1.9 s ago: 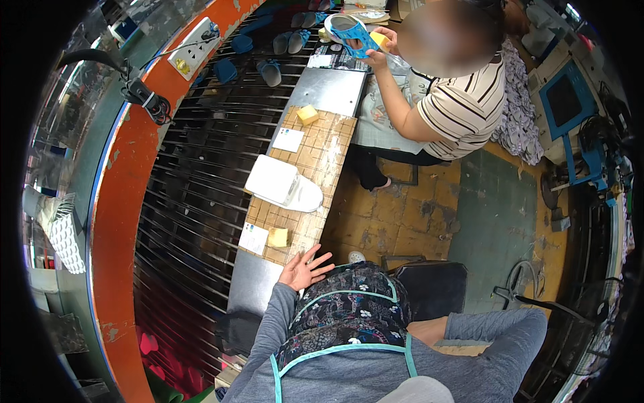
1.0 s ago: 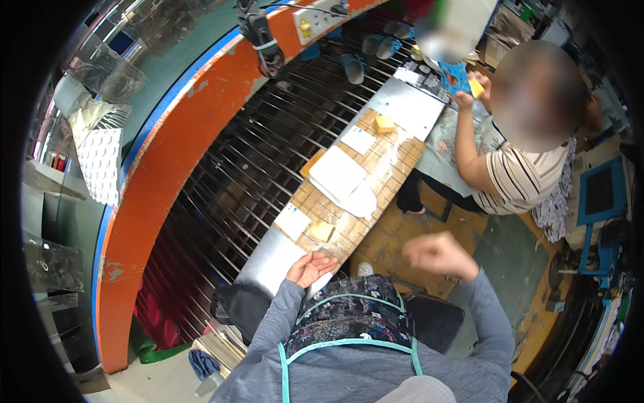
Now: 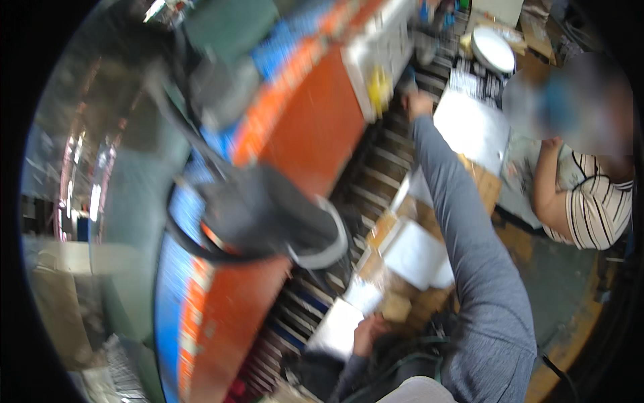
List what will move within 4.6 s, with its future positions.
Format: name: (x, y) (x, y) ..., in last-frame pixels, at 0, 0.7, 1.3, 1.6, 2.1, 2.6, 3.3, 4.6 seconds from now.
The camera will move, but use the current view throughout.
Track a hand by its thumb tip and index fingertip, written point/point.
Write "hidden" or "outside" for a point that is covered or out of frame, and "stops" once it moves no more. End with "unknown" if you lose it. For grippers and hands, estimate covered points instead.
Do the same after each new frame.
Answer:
blue-strapped sandal with cork sole: (408, 83) (434, 212) (347, 362) (335, 375) (340, 369) (349, 381) outside outside
yellow sponge block: (395, 307) (395, 307) (395, 306) (395, 292) (465, 249) (453, 281) (423, 347) (404, 346)
left hand: (371, 315)/(380, 318) (356, 344)/(365, 333) (317, 352)/(329, 331) (308, 370)/(316, 357) (311, 365)/(319, 347) (321, 362)/(334, 348) (343, 372)/(374, 346) (351, 377)/(383, 346)
right hand: (407, 90)/(406, 99) (458, 219)/(451, 197) (389, 342)/(381, 331) (402, 304)/(392, 290) (468, 262)/(475, 255) (464, 290)/(446, 284) (438, 374)/(432, 376) (418, 373)/(410, 382)

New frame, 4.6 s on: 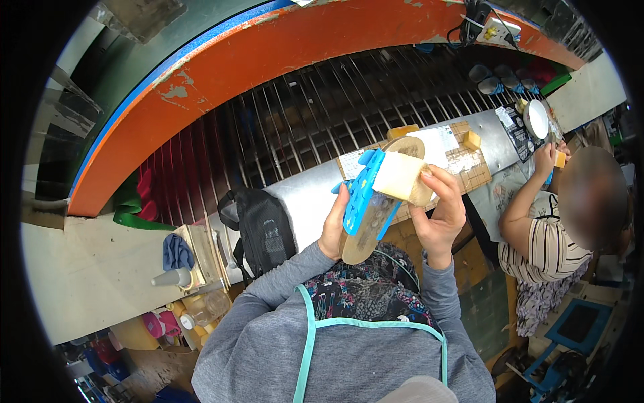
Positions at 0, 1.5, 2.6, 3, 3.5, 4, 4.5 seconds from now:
blue-strapped sandal with cork sole: (375, 201) (386, 161) (339, 131) (336, 131) (335, 135) (327, 130) (346, 138)
yellow sponge block: (402, 177) (391, 190) (372, 201) (369, 200) (391, 196) (370, 213) (419, 215)
left hand: (336, 182)/(377, 178) (343, 147)/(388, 145) (303, 155)/(328, 128) (296, 147)/(328, 124) (290, 144)/(325, 125) (284, 136)/(318, 118) (299, 123)/(331, 116)
right hand: (412, 198)/(422, 173) (407, 209)/(401, 187) (380, 220)/(389, 191) (376, 219)/(388, 194) (388, 211)/(406, 193) (376, 230)/(380, 208) (423, 229)/(436, 210)

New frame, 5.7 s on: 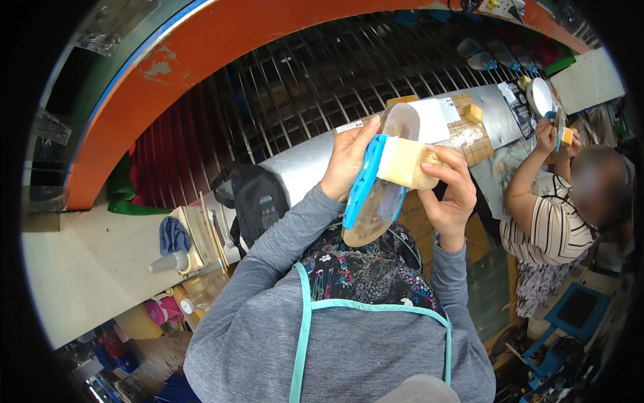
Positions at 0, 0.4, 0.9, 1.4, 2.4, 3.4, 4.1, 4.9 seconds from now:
blue-strapped sandal with cork sole: (379, 178) (377, 181) (382, 174) (391, 154) (391, 130) (327, 108) (324, 122) (317, 114)
yellow sponge block: (408, 163) (407, 160) (410, 160) (406, 173) (389, 198) (366, 188) (394, 169) (379, 177)
left hand: (372, 115)/(382, 145) (373, 119)/(384, 147) (382, 111)/(393, 139) (385, 94)/(396, 124) (378, 69)/(391, 98) (276, 81)/(310, 88) (270, 96)/(307, 81) (264, 84)/(297, 79)
right hand: (419, 184)/(422, 164) (420, 181)/(420, 160) (424, 182)/(422, 162) (418, 193)/(417, 175) (405, 211)/(398, 198) (380, 208)/(377, 188) (388, 184)/(408, 169) (384, 200)/(387, 180)

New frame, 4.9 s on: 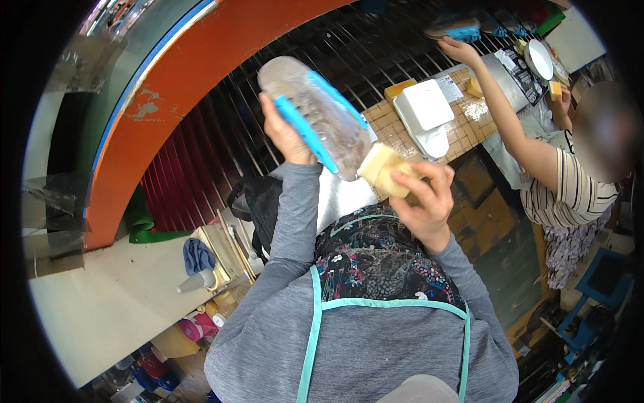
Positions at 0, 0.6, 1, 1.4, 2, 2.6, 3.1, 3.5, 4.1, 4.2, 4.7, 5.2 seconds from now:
blue-strapped sandal with cork sole: (315, 117) (340, 114) (346, 112) (368, 126) (378, 160) (308, 104) (343, 84) (387, 65) (387, 74) (386, 75) (389, 70) (382, 74)
yellow sponge block: (386, 170) (393, 181) (406, 181) (397, 172) (404, 120) (495, 162) (493, 183) (493, 203) (484, 198) (484, 198) (482, 202) (482, 209)
left hand: (256, 98)/(289, 86) (287, 86)/(315, 87) (292, 83)/(319, 82) (327, 86)/(356, 100) (365, 107)/(372, 132) (289, 99)/(297, 99) (335, 73)/(334, 78) (383, 66)/(381, 68) (385, 82)/(383, 86) (384, 82)/(381, 86) (377, 74)/(384, 76) (419, 50)/(428, 46)
right hand: (395, 192)/(395, 173) (403, 199)/(402, 179) (415, 203)/(418, 184) (409, 192)/(406, 173) (418, 143)/(416, 120) (496, 175)/(493, 169) (490, 194)/(486, 187) (489, 213)/(486, 207) (479, 210)/(479, 205) (480, 210)/(480, 204) (480, 213)/(478, 207) (479, 218)/(479, 214)

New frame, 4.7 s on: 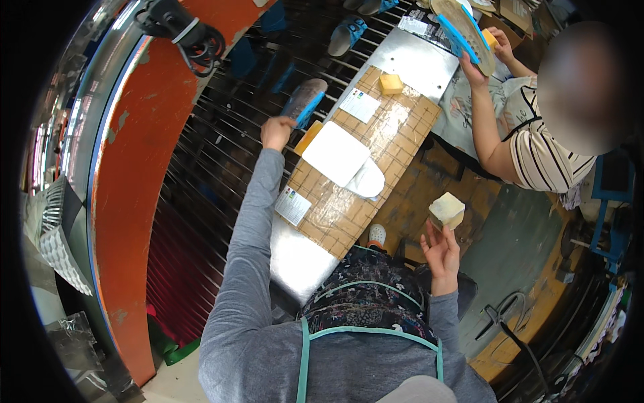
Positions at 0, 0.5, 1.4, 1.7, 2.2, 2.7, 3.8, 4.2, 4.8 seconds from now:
blue-strapped sandal with cork sole: (303, 104) (293, 116) stops
yellow sponge block: (447, 211) (450, 215) (436, 225) (395, 212) (392, 186) (380, 201) (335, 282) (333, 270) (329, 273)
blue-strapped sandal with cork sole: (346, 35) (346, 35) (318, 39) (251, 177) (278, 258) (262, 256) (293, 366) (287, 365) (284, 362)
left hand: (287, 122)/(296, 120) (314, 75)/(323, 63) (296, 34)/(298, 27) (242, 176)/(236, 167) (298, 267)/(294, 268) (278, 232)/(273, 220) (279, 280)/(313, 249) (279, 275)/(312, 249) (271, 262)/(308, 236)
right hand: (446, 226)/(445, 216) (449, 230)/(450, 219) (432, 238)/(447, 225) (402, 228)/(405, 215) (394, 191)/(401, 187) (389, 208)/(389, 189) (356, 288)/(352, 298) (358, 279)/(349, 280) (356, 278)/(340, 287)

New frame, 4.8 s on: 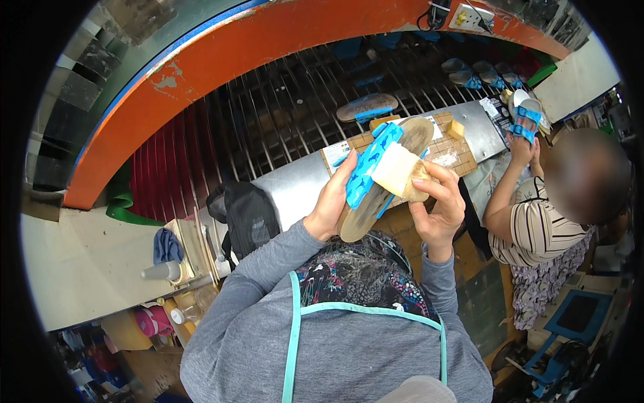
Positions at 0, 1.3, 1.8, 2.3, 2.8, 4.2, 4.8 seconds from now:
yellow sponge block: (402, 172) (403, 164) (379, 180) (383, 175) (386, 161) (369, 173) (374, 188)
blue-strapped sandal with cork sole: (379, 177) (381, 172) (380, 146) (377, 143) (369, 138) (340, 119) (333, 120)
left hand: (349, 149)/(384, 153) (349, 141)/(385, 146) (344, 120)/(380, 124) (340, 119)/(376, 120) (330, 116)/(369, 116) (301, 122)/(335, 109) (292, 123)/(324, 109)
right hand: (410, 195)/(414, 178) (412, 187)/(416, 169) (394, 201)/(392, 185) (394, 196)/(396, 180) (398, 186)/(399, 168) (379, 196)/(383, 174) (373, 206)/(387, 189)

